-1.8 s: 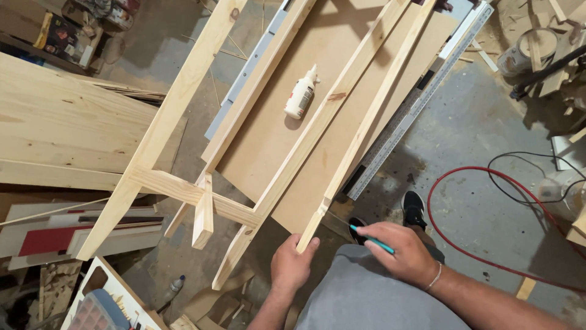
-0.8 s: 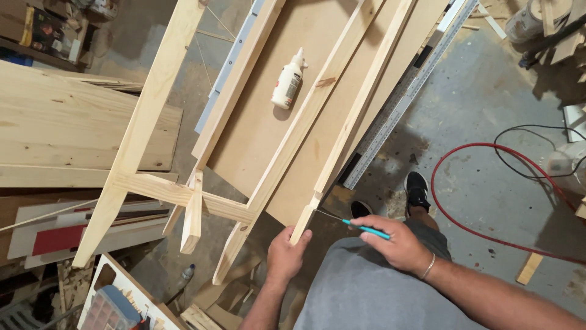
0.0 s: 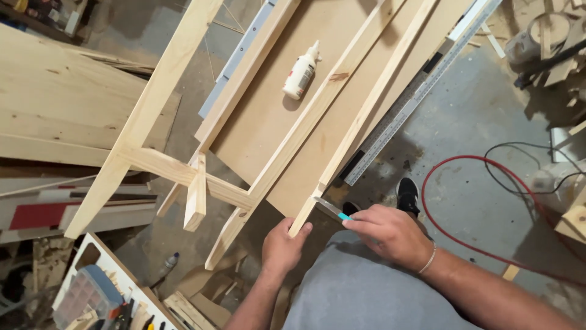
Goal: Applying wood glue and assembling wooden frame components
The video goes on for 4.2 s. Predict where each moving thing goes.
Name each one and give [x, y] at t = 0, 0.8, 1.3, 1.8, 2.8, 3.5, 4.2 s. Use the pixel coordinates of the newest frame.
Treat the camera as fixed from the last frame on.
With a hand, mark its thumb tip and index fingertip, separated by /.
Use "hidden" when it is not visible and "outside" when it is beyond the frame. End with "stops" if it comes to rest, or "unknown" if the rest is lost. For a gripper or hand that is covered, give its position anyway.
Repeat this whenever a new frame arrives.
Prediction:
teal-handled knife: [344, 217] [358, 207] [349, 224] [349, 227] [359, 219] [352, 228] [348, 227]
long notched pine slat: [377, 89] [375, 93] [377, 91] [378, 93] [378, 93] [345, 95] [347, 97]
left hand: [308, 225]/[303, 231] [310, 231]/[303, 231] [311, 230]/[303, 231] [310, 228]/[304, 232] [313, 241]/[308, 226] [302, 252]/[298, 249] [307, 254]/[304, 229]
right hand: [358, 229]/[347, 224] [368, 213]/[359, 202] [357, 237]/[348, 230] [362, 241]/[351, 239] [365, 235]/[358, 225] [368, 244]/[358, 233] [357, 236]/[348, 230]

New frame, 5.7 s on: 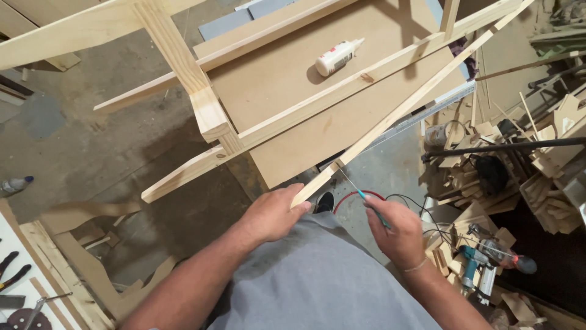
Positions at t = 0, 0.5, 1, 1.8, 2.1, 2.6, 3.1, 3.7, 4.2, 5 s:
teal-handled knife: [363, 196] [356, 187] [376, 200] [527, 131] [526, 97] [506, 74] [522, 67] [519, 67] [532, 75] outside
long notched pine slat: [427, 87] [427, 91] [415, 97] [364, 117] [414, 95] [410, 92] [404, 97] [400, 99] [422, 97] [444, 94]
left hand: [309, 206]/[303, 186] [311, 208]/[304, 186] [286, 205]/[278, 186] [293, 177]/[278, 163] [418, 116]/[411, 97] [441, 82]/[434, 72] [435, 86]/[430, 74] [432, 87]/[425, 76] [443, 86]/[442, 77] [453, 86]/[461, 68]
right hand: [367, 209]/[364, 198] [362, 204]/[356, 195] [387, 215]/[381, 203] [542, 137]/[541, 136] [543, 96]/[537, 100] [513, 79]/[506, 76] [520, 76]/[521, 69] [519, 75]/[518, 67] [537, 82]/[533, 77] outside

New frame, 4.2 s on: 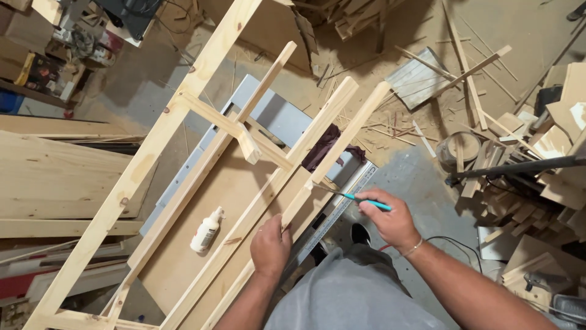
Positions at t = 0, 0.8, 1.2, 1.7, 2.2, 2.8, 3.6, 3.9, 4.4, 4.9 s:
teal-handled knife: [353, 197] [341, 236] [326, 236] [320, 235] [334, 231] [345, 228] [331, 232] [332, 235] [320, 243] [310, 241]
long notched pine slat: [251, 267] [234, 289] [231, 290] [231, 292] [234, 290] [231, 291] [240, 290] [247, 290] [235, 302] [238, 283]
left hand: [286, 228]/[282, 221] [270, 249]/[265, 233] [267, 249]/[261, 233] [268, 250]/[263, 235] [269, 255]/[263, 237] [268, 250]/[263, 235] [284, 242]/[270, 244] [282, 246]/[269, 252] [277, 253]/[263, 254] [275, 250]/[263, 248]
right hand: [362, 203]/[357, 197] [351, 252]/[346, 242] [336, 254]/[330, 244] [330, 254]/[322, 246] [345, 246]/[337, 230] [356, 242]/[347, 229] [342, 247]/[333, 235] [341, 248]/[334, 238] [332, 252]/[325, 246] [321, 249]/[315, 242]

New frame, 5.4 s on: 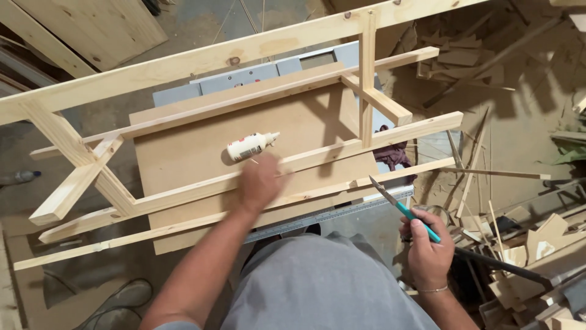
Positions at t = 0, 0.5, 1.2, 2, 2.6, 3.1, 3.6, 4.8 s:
teal-handled knife: [405, 210] [421, 214] [435, 215] [405, 209] [403, 208] [404, 208] [404, 207] [408, 216]
white wood glue bottle: [250, 147] [265, 130] [321, 160] [333, 166] [327, 164] [329, 164] [326, 163] [269, 139]
left hand: [292, 172]/[278, 166] [270, 149]/[257, 127] [344, 182]/[323, 145] [346, 159]/[336, 162] [340, 156]/[333, 156] [341, 156]/[333, 157] [337, 154]/[329, 156] [272, 159]/[269, 138]
right hand: [417, 220]/[413, 213] [432, 223]/[429, 215] [445, 226]/[443, 218] [424, 214]/[415, 208] [424, 212]/[415, 208] [426, 212]/[416, 208] [425, 211]/[418, 207] [428, 222]/[420, 215]

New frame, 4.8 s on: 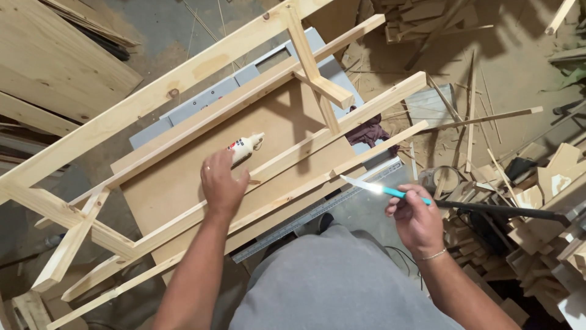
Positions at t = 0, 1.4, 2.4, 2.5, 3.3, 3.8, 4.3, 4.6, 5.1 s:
teal-handled knife: [388, 191] [330, 227] [336, 230] [331, 231] [332, 230] [338, 227] [337, 224] [334, 225] [329, 235]
long notched pine slat: [249, 218] [226, 237] [223, 240] stops
left hand: [246, 171]/[235, 152] [251, 235]/[245, 227] [250, 238]/[237, 235] [250, 238]/[237, 235] [254, 237]/[239, 232] [254, 240]/[239, 236] [254, 243]/[240, 238] [254, 244]/[241, 238] [250, 240]/[238, 235]
right hand: [410, 192]/[400, 187] [331, 239]/[326, 235] [338, 246]/[335, 239] [332, 248]/[328, 241] [334, 244]/[330, 235] [342, 239]/[341, 231] [341, 234]/[338, 229] [335, 235]/[335, 232] [335, 251]/[331, 244]

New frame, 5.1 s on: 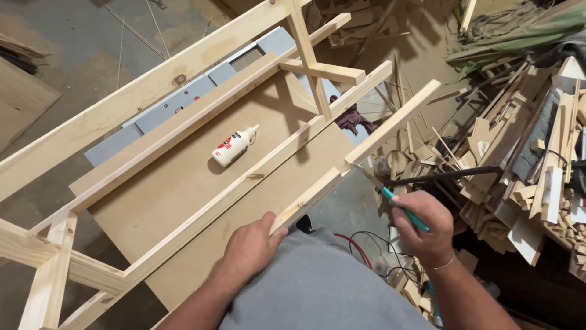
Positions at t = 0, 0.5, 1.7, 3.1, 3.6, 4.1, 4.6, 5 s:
teal-handled knife: [388, 194] [378, 191] [368, 194] [367, 192] [372, 200] [401, 199] [375, 202] [358, 196]
left hand: [284, 231]/[267, 230] [285, 230]/[271, 230] [286, 227]/[269, 228] [286, 229]/[269, 227] [286, 227]/[269, 226] [278, 227]/[273, 203] [261, 246]/[268, 212] [262, 248]/[268, 213]
right hand: [397, 208]/[393, 202] [379, 208]/[381, 196] [371, 214]/[373, 199] [367, 211]/[370, 197] [374, 219]/[376, 207] [410, 220]/[410, 209] [387, 220]/[383, 207] [361, 217]/[360, 204]

